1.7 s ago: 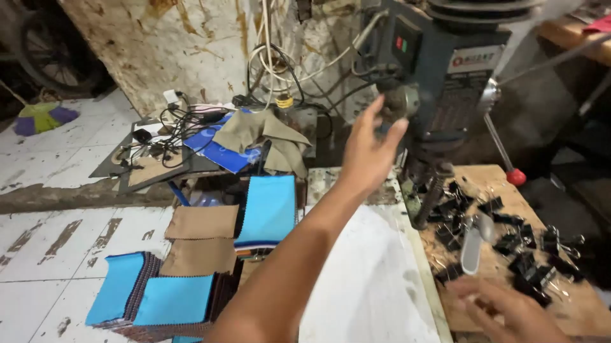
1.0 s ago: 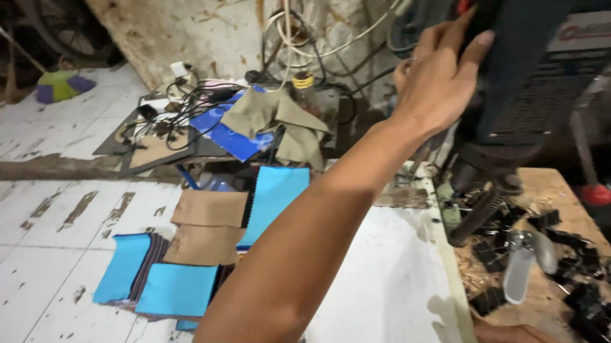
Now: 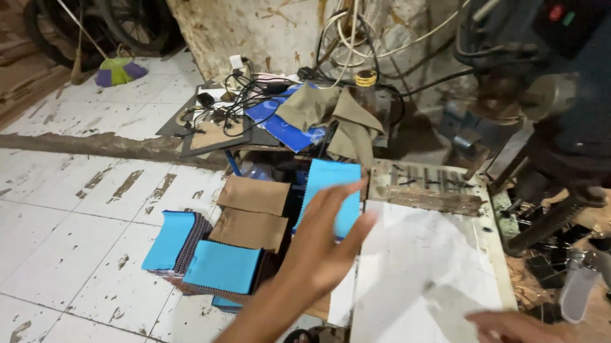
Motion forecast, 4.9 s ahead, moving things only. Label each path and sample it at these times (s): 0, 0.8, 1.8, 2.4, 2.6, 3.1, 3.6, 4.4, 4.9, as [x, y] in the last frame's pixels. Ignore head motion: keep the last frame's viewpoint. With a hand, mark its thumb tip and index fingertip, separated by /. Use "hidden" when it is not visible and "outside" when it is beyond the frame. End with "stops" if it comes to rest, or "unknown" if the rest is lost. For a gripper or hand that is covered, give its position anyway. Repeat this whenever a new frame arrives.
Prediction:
clipped bundle of fabric swatches with blue top: [330, 191] [329, 207] [316, 212] [314, 234] [310, 232] [319, 209] [327, 204] [325, 212] [318, 213]
left hand: [373, 211]/[367, 180] [311, 241]/[306, 249] [311, 247]/[299, 263] [299, 263]/[301, 232] [299, 260]/[308, 245] [307, 249]/[309, 257] [317, 244]/[315, 248] [311, 245]/[308, 254] [307, 241]/[309, 250]
right hand: [472, 330]/[451, 313] [327, 174]/[329, 162] [302, 174]/[312, 164] [277, 199]/[300, 178] [280, 189]/[303, 179] [307, 158]/[316, 158] [315, 167]/[324, 166] [306, 171]/[321, 170] [297, 177]/[313, 166]

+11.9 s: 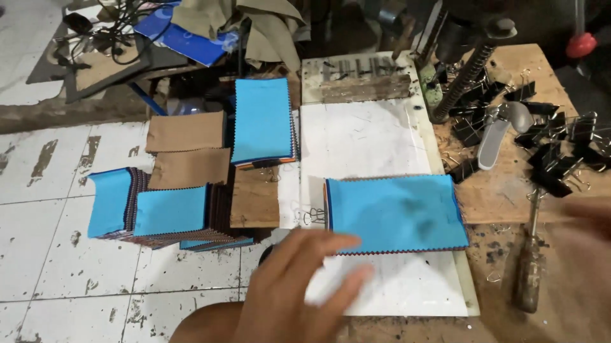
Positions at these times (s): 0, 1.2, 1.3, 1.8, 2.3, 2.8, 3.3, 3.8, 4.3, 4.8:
clipped bundle of fabric swatches with blue top: [393, 214] [395, 209] [394, 209] [393, 201] [395, 202] [394, 201] [399, 198] [399, 201] stops
left hand: [343, 287]/[328, 268] [332, 252]/[343, 228] [333, 251]/[342, 227] [337, 244]/[334, 221] [338, 244]/[336, 217] [336, 243]/[335, 216] [340, 242]/[336, 214] [338, 242]/[337, 214] [338, 243]/[340, 216] [333, 244]/[339, 214]
right hand: [514, 232]/[514, 206] [450, 258]/[451, 228] [451, 256]/[450, 227] [452, 246]/[450, 222] [458, 207]/[455, 212] [448, 202]/[450, 219] [451, 203]/[454, 211] [448, 210]/[458, 221] [452, 210]/[455, 202] [443, 250]/[450, 218]

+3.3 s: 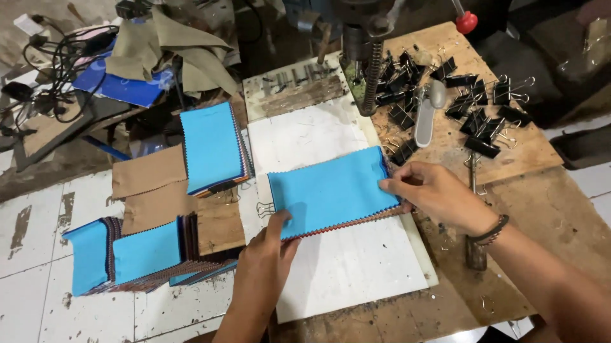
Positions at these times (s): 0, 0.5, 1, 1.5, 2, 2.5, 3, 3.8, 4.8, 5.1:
clipped bundle of fabric swatches with blue top: [334, 192] [334, 195] [333, 195] [333, 196] [320, 145] [317, 116] stops
left hand: [299, 244]/[289, 219] [297, 244]/[289, 219] [297, 246]/[291, 220] [292, 247]/[291, 218] [285, 193]/[281, 165] [287, 158]/[282, 133] [285, 165]/[279, 133] [294, 159]/[281, 131] [290, 156]/[285, 138] [288, 159]/[283, 136]
right hand: [384, 186]/[391, 192] [386, 192]/[397, 200] [388, 191]/[393, 183] [392, 229]/[391, 199] [376, 166]/[372, 142] [370, 133]/[376, 110] [376, 136]/[377, 116] [374, 140]/[380, 119] [373, 135]/[373, 124] [374, 137]/[373, 124]

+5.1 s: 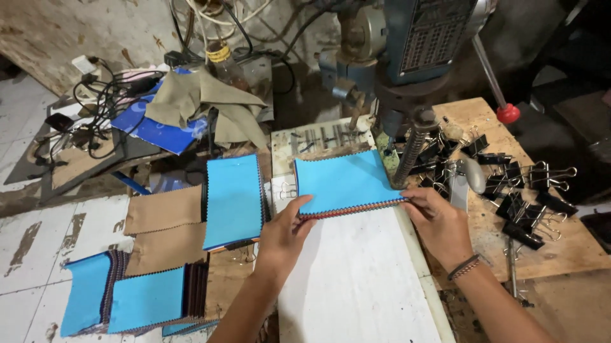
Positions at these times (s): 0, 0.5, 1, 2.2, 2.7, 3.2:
drill press feed handle with red knobs: [485, 62] [485, 62] [485, 62] [485, 62] [489, 42] [491, 27]
left hand: [312, 222]/[309, 196] [312, 221]/[310, 196] [313, 224]/[310, 198] [360, 221]/[345, 186] [390, 205]/[369, 169] [395, 201]/[373, 165]
right hand: [403, 209]/[404, 196] [403, 209]/[403, 195] [403, 208]/[404, 193] [535, 89]/[525, 81] unknown

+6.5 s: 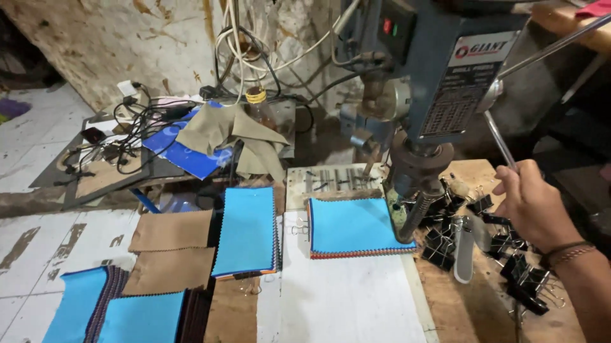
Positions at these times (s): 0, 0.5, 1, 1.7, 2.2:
right hand: [501, 170]/[501, 182] [502, 168]/[498, 182] [491, 165]/[489, 177] [484, 155]/[489, 180] [488, 131]/[529, 94]

